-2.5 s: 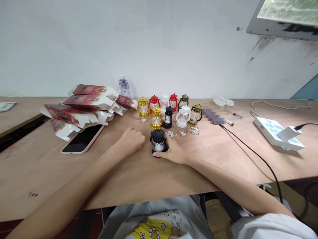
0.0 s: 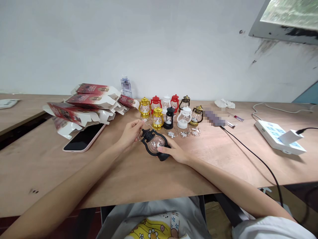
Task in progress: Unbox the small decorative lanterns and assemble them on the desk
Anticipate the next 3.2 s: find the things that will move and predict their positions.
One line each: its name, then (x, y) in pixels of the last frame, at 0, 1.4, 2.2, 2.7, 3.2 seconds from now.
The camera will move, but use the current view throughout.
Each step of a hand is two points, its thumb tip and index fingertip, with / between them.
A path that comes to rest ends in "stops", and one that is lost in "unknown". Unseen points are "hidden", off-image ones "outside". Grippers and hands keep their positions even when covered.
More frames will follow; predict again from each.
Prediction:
black decorative lantern: (156, 143) (156, 144) (160, 137) (158, 140) (159, 147)
thin metal wire handle: (147, 127) (146, 126) (161, 134) (158, 143) (159, 150)
left hand: (145, 122)/(140, 129) (146, 122)/(143, 129) (158, 141)/(161, 137) unknown
right hand: (157, 149)/(153, 138) (158, 148)/(153, 138) (159, 146)/(159, 132) (156, 152)/(160, 134) (159, 160)/(162, 137)

